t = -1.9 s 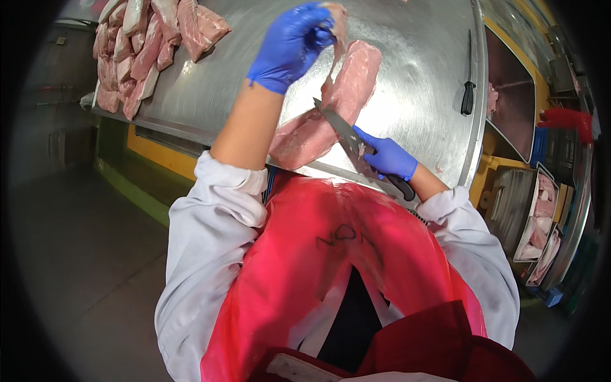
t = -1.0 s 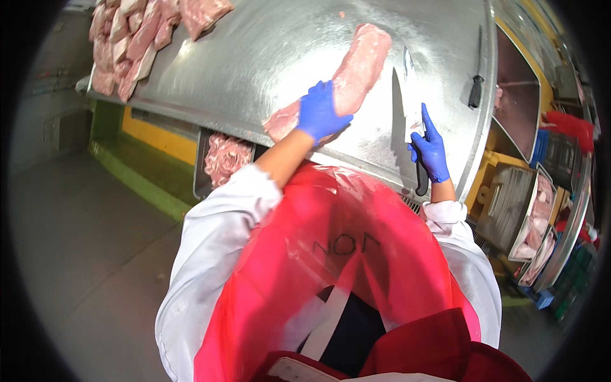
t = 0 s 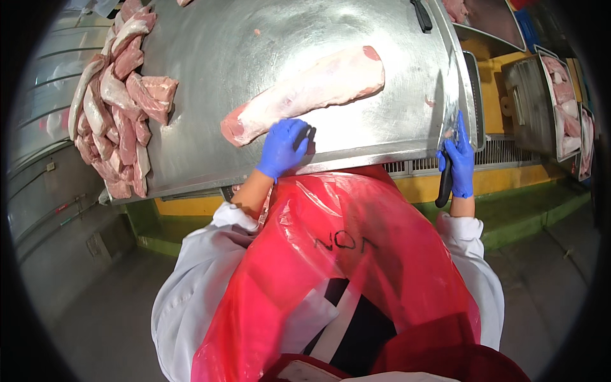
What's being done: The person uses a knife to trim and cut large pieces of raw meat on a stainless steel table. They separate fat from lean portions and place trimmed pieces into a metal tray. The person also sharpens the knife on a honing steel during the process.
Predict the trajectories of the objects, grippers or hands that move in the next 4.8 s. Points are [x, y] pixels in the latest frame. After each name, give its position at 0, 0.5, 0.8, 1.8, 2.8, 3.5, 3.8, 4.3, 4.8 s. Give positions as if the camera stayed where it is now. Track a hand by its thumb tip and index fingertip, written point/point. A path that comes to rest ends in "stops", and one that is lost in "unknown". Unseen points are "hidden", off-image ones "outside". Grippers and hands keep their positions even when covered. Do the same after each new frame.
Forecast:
large black-handled knife: [449, 129] [319, 48] [353, 22] [386, 63] [386, 53] [375, 112] [354, 107] [336, 72] [324, 97]
long pork loin: [307, 91] [295, 93] [304, 84] [298, 76] [302, 74] [301, 77] [300, 68] stops
long strip of fat and meat: hidden hidden hidden hidden hidden hidden [332, 54] [347, 54] [341, 57]
left hand: [304, 140]/[302, 122] [273, 134]/[260, 130] [329, 128]/[327, 110] [337, 63]/[332, 60] [357, 46]/[344, 46] [359, 41]/[348, 36] [351, 27]/[346, 27] [385, 43]/[376, 42] [383, 38]/[373, 33]
right hand: [445, 139]/[457, 114] [321, 57]/[319, 29] [350, 28]/outside [383, 73]/[396, 47] [381, 61]/[396, 36] [373, 105]/[370, 77] [357, 100]/[358, 71] [332, 94]/[333, 80] [319, 90]/[325, 67]

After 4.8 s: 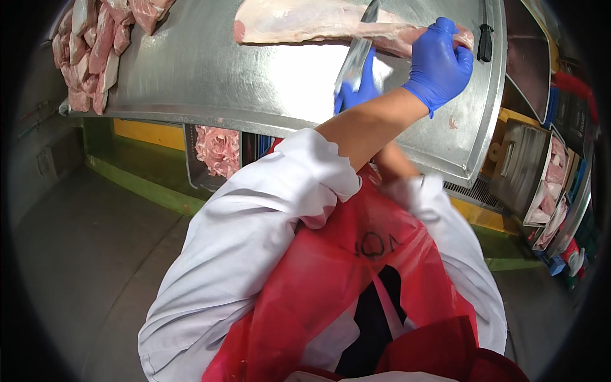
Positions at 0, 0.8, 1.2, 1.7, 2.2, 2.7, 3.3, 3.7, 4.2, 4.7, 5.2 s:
large black-handled knife: [353, 65] [308, 61] [295, 29] [241, 82] [240, 26] [333, 130] [427, 132] [381, 75] [387, 87] [434, 130] [368, 106]
long strip of fat and meat: [406, 36] [388, 19] [380, 29] [326, 31] outside [390, 24] [317, 78] [303, 93] [300, 85] [314, 63] [323, 72]
left hand: [463, 48]/[456, 38] [501, 65]/[492, 47] [511, 93]/[507, 79] [554, 125]/[542, 100] unknown
right hand: [352, 55]/[369, 35] [302, 67]/[323, 35] [281, 48]/[293, 29] [236, 73]/[243, 62] [227, 41]/[248, 9] [354, 144]/[329, 109] [434, 153]/[434, 120] [402, 100]/[388, 71] [399, 97]/[386, 68] [441, 150]/[445, 118] [383, 123]/[371, 97]

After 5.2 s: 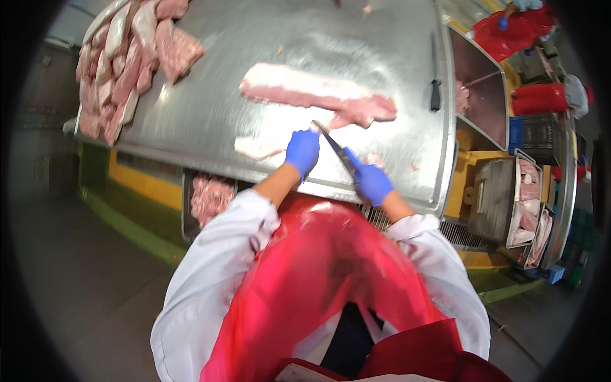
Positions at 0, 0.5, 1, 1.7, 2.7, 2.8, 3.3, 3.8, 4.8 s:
large black-handled knife: [346, 160] [329, 141] [326, 147] [399, 194] [417, 193] [403, 174] [281, 85] [343, 106] [275, 82]
long strip of fat and meat: [310, 137] [306, 122] hidden hidden hidden hidden hidden hidden hidden
pale fatty trimming: hidden hidden [270, 149] [496, 111] hidden hidden hidden hidden hidden
left hand: [315, 142]/[315, 140] [292, 122]/[291, 123] [314, 159]/[312, 158] [513, 97]/[513, 91] [244, 126]/[239, 129] [215, 138]/[211, 141] [190, 188]/[187, 193] [199, 160]/[192, 155] [261, 97]/[262, 101]
right hand: [358, 173]/[348, 153] [347, 165]/[327, 136] [330, 171]/[326, 140] [399, 212]/[409, 190] [414, 208]/[428, 185] [402, 188]/[412, 163] [295, 97]/[281, 76] [363, 102]/[336, 90] [294, 89]/[273, 73]

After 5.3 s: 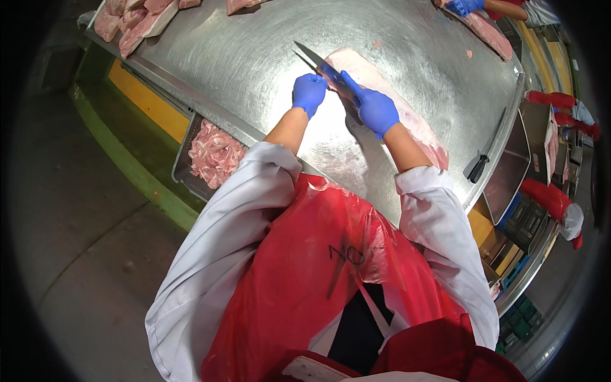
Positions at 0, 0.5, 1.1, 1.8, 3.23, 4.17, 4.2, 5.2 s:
large black-handled knife: [341, 84] [331, 78] [348, 98] [415, 154] [432, 146] [436, 205] [435, 205] [421, 177]
long pork loin: [393, 103] [393, 103] [393, 103] [393, 103] [393, 103] [377, 113] [379, 111] [378, 119]
thin meat sliver: hidden hidden [340, 81] [346, 110] hidden hidden hidden hidden
left hand: [324, 81]/[324, 85] [324, 80]/[324, 83] [340, 79]/[339, 78] [322, 105]/[321, 101] [245, 135]/[237, 123] [434, 157]/[431, 145] [434, 155]/[431, 144] [435, 143]/[430, 141]
right hand: [362, 101]/[345, 74] [350, 96]/[335, 76] [378, 116]/[356, 97] [433, 170]/[419, 148] [432, 165]/[442, 145] [429, 210]/[436, 206] [429, 210]/[436, 205] [420, 181]/[433, 167]

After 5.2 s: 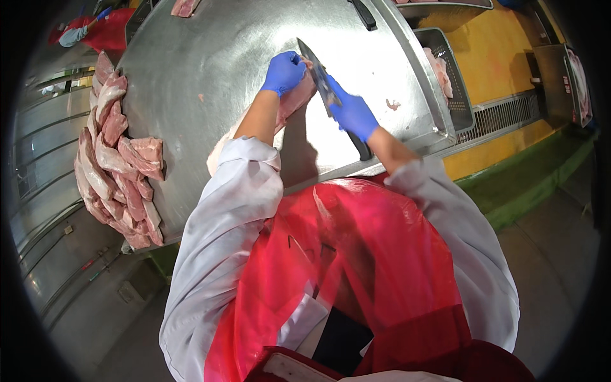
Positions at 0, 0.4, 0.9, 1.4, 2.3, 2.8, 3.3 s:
large black-handled knife: [331, 98] [317, 92] [371, 88] [304, 64] [299, 115] [289, 130] [269, 110]
long pork loin: [272, 110] [281, 109] [291, 106] [275, 106] [263, 115] stops
long white fat strip: hidden hidden hidden hidden [271, 66] [265, 75] [257, 85]
left hand: [306, 64]/[303, 68] [303, 61]/[301, 62] [314, 57]/[294, 59] [291, 57]/[286, 62] [267, 43]/[269, 47] [259, 42]/[263, 50] [247, 40]/[253, 48]
right hand: [331, 103]/[330, 75] [316, 99]/[318, 73] [364, 100]/[379, 74] [306, 73]/[309, 48] [296, 109]/[292, 82] [293, 135]/[286, 104] [274, 124]/[271, 93]

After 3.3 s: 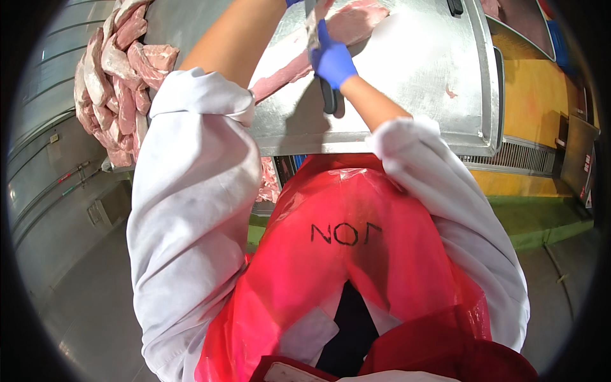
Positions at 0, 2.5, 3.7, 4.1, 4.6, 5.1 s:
large black-handled knife: [317, 46] [248, 112] [401, 131] [348, 122] [333, 111] [389, 90]
long white fat strip: [323, 10] [168, 81] [358, 78] [360, 82] [375, 74] [377, 91]
left hand: outside [46, 115]/[44, 104] [301, 119]/[290, 104] [296, 132]/[288, 127] [235, 126]/[229, 130] [238, 193]/[228, 195]
right hand: [318, 62]/[325, 30] [247, 123]/[242, 95] [414, 142]/[395, 114] [357, 126]/[333, 106] [368, 120]/[330, 105] [407, 95]/[388, 71]

